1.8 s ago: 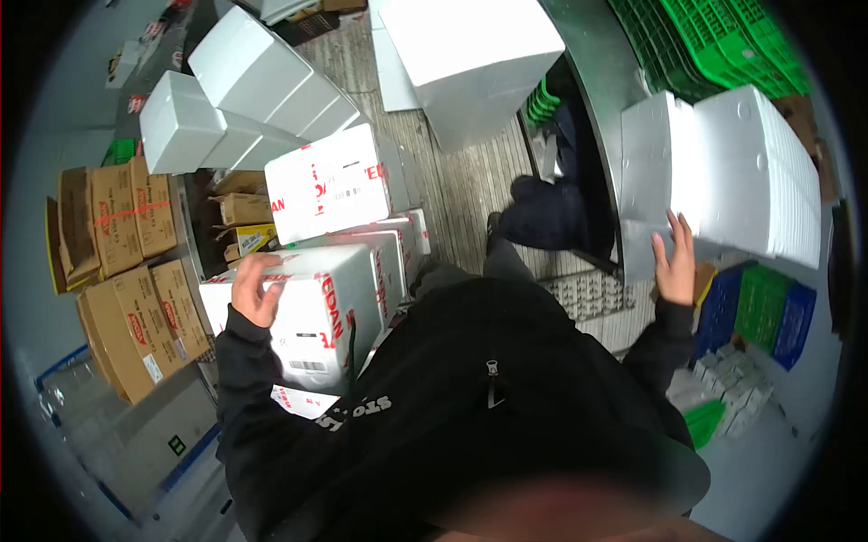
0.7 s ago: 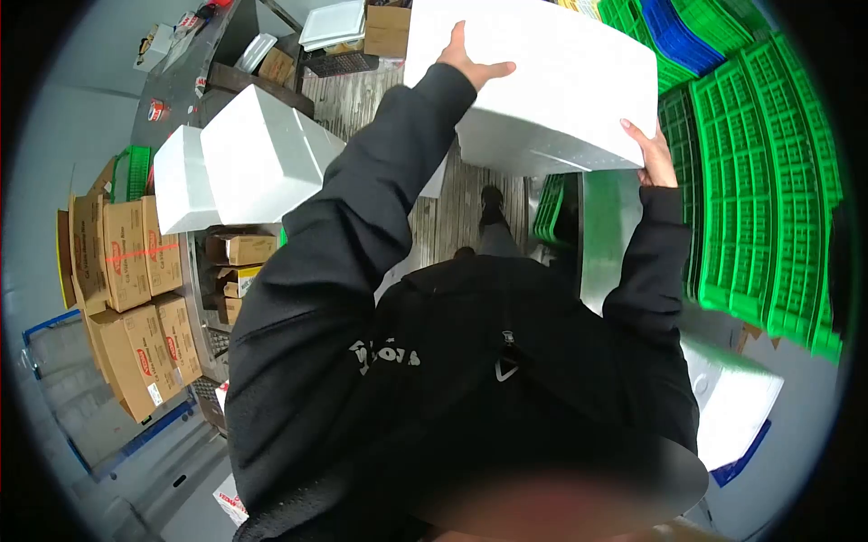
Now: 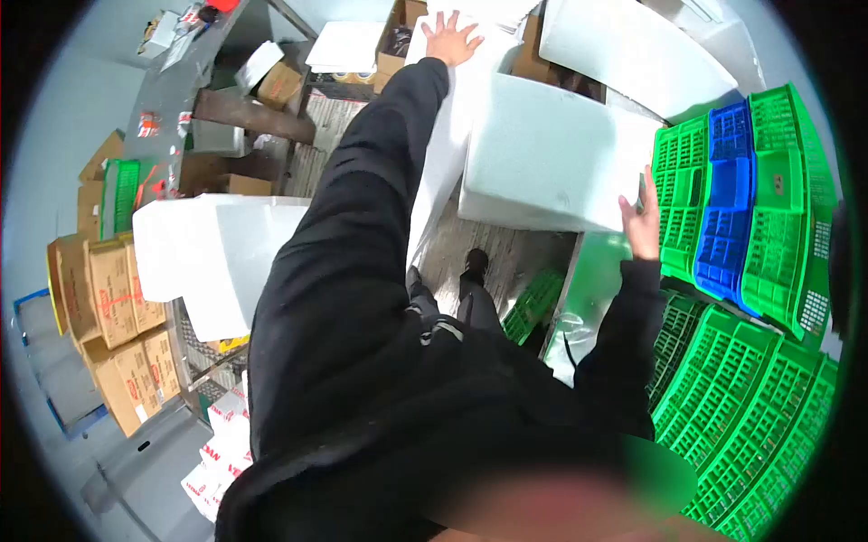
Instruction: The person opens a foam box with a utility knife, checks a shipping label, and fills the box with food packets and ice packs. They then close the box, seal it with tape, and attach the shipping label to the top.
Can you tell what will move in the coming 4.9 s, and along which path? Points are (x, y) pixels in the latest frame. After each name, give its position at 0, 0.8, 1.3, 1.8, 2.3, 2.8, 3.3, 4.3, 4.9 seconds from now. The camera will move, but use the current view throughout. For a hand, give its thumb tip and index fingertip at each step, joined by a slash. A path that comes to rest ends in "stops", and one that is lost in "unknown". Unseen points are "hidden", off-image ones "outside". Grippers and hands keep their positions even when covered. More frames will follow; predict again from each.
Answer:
white foam box: (559, 152) (500, 180) (500, 180) (500, 180) (500, 180) (500, 180) (500, 180) hidden hidden
white foam box: (454, 88) (295, 249) (309, 346) (488, 350) (487, 294) stops
white foam box: (231, 264) (231, 264) (231, 264) (231, 264) (231, 264) (236, 245) (337, 53) (466, 55) (466, 55)
white foam box: (160, 251) (160, 251) (160, 251) (160, 251) (160, 251) (160, 251) (160, 251) (166, 254) (191, 106)
left hand: (482, 38)/(476, 21) (266, 307)/(229, 275) (251, 356)/(256, 311) (448, 327)/(424, 264) (190, 322)/(183, 332) (198, 283)/(196, 283) (269, 24)/(277, 24) (141, 290)/(152, 275) (165, 119)/(165, 108)
right hand: (624, 198)/(646, 167) (347, 209)/(356, 173) (367, 416)/(396, 383) (549, 387)/(589, 361) (466, 350)/(496, 327) (243, 187)/(252, 182) (391, 34)/(432, 38) (157, 181)/(161, 164) (216, 93)/(244, 72)

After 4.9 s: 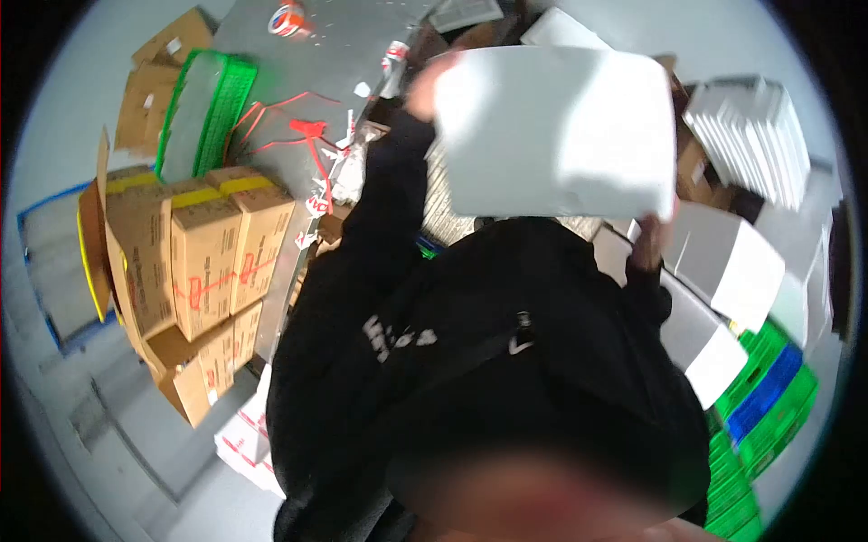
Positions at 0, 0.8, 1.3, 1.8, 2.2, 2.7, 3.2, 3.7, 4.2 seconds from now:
white foam box: (556, 133) (615, 82) (645, 108) (629, 108) (624, 114) (665, 130) (612, 138) (618, 135) (637, 109)
red utility knife: (308, 129) (293, 126) (309, 108) (562, 130) (592, 171) (675, 42) (639, 123) (637, 149) (686, 114)
left hand: (458, 85)/(460, 61) (313, 121)/(296, 128) (321, 114)/(318, 118) (570, 137)/(565, 137) (595, 175)/(587, 174) (659, 61)/(632, 20) (613, 138)/(596, 90) (615, 131)/(598, 86) (585, 79)/(571, 73)
right hand: (653, 213)/(661, 184) (681, 127)/(725, 129) (636, 40)/(644, 39) (639, 27)/(652, 34) (637, 28)/(650, 40) (659, 52)/(648, 21) (640, 131)/(632, 114) (638, 155)/(628, 143) (682, 125)/(682, 117)

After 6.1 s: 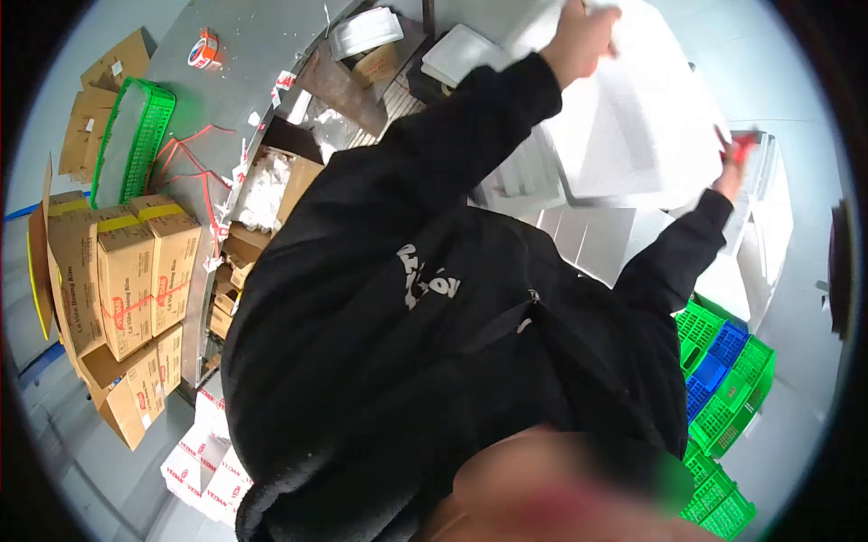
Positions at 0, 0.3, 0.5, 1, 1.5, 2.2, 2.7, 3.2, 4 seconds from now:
white foam box: (627, 115) (532, 90) (471, 83) (381, 129) (375, 152) (392, 147) (293, 28) (242, 0) (242, 0)
red utility knife: (742, 146) (651, 148) (583, 156) (525, 134) (512, 114) (523, 113) (562, 61) (185, 2) (186, 145)

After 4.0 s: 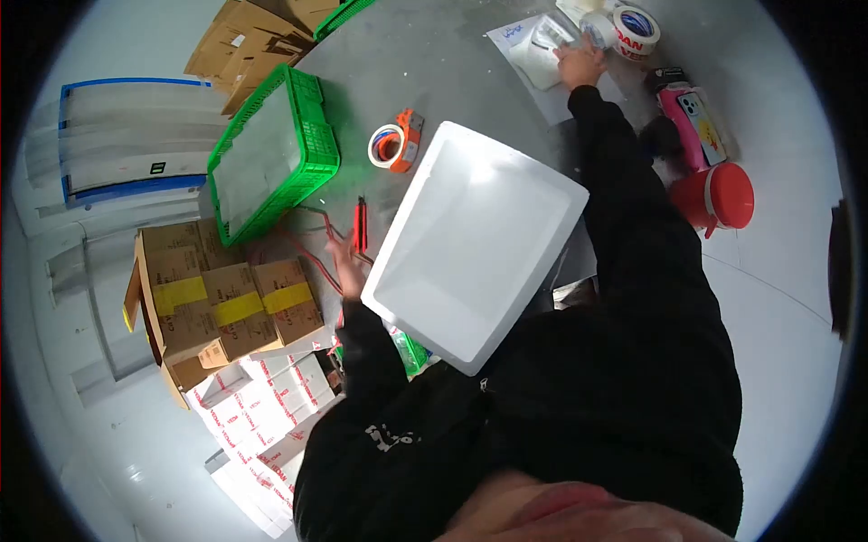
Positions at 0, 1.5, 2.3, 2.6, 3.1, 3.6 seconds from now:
white shipping label: (540, 49) (269, 387) (275, 322) (341, 279) (360, 281) (360, 281)
left hand: (356, 242)/(346, 236) (272, 423)/(270, 412) (305, 384)/(299, 368) (351, 334)/(346, 322) (174, 443)/(173, 427) (161, 400)/(156, 394)
right hand: (558, 54)/(568, 45) (216, 404)/(179, 388) (255, 353)/(236, 303) (302, 345)/(281, 311) (187, 408)/(183, 377) (176, 382)/(167, 365)

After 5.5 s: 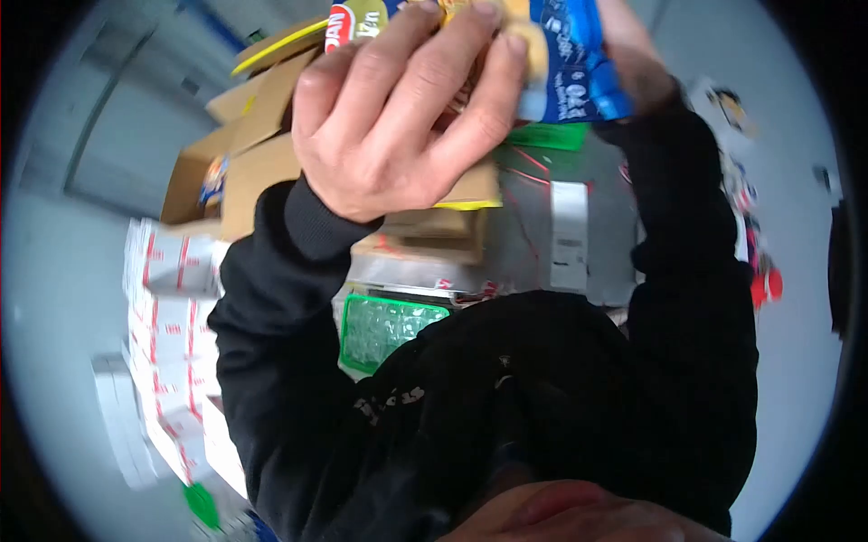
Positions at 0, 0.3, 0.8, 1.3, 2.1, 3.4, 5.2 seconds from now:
blue food packet: (522, 54) (743, 179) (725, 218) (707, 244) stops
bunch of orange food packets: hidden hidden hidden hidden (264, 84) (288, 90) outside
left hand: (438, 69)/(470, 30) (698, 196)/(733, 191) (608, 169)/(567, 115) (181, 147)/(180, 133) (249, 103)/(241, 110) (272, 98)/(273, 82) (263, 48)/(264, 61)
right hand: outside (804, 190)/(755, 126) (734, 233)/(738, 205) (725, 216)/(720, 193) (387, 157)/(380, 108) (448, 149)/(445, 137) outside

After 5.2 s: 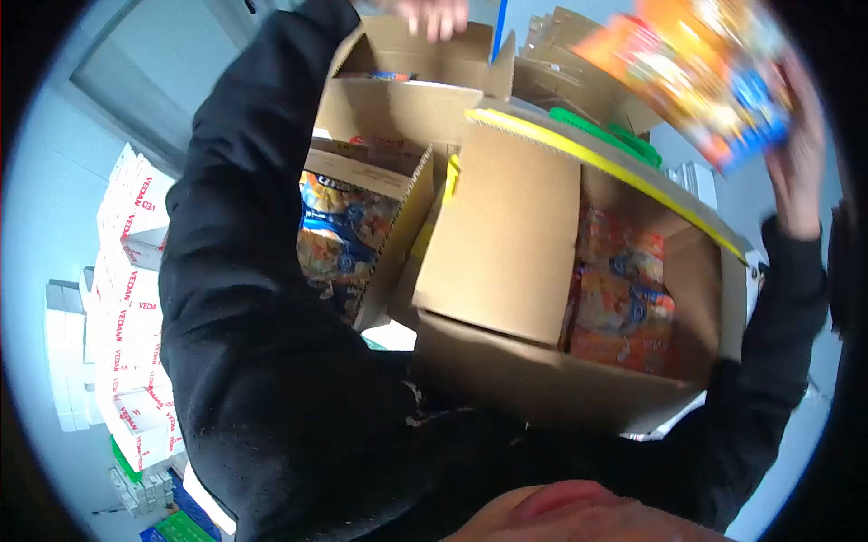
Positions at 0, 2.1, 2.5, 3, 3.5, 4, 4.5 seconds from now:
white foam box: (683, 401) (683, 401) (683, 401) (683, 401) (692, 415) (694, 425) (694, 425)
blue food packet: (700, 406) (700, 406) (700, 406) (700, 406) (689, 402) (677, 398) (683, 393)
bunch of orange food packets: (698, 75) (707, 477) (695, 488) (702, 443) (720, 437) (686, 441) (686, 441)

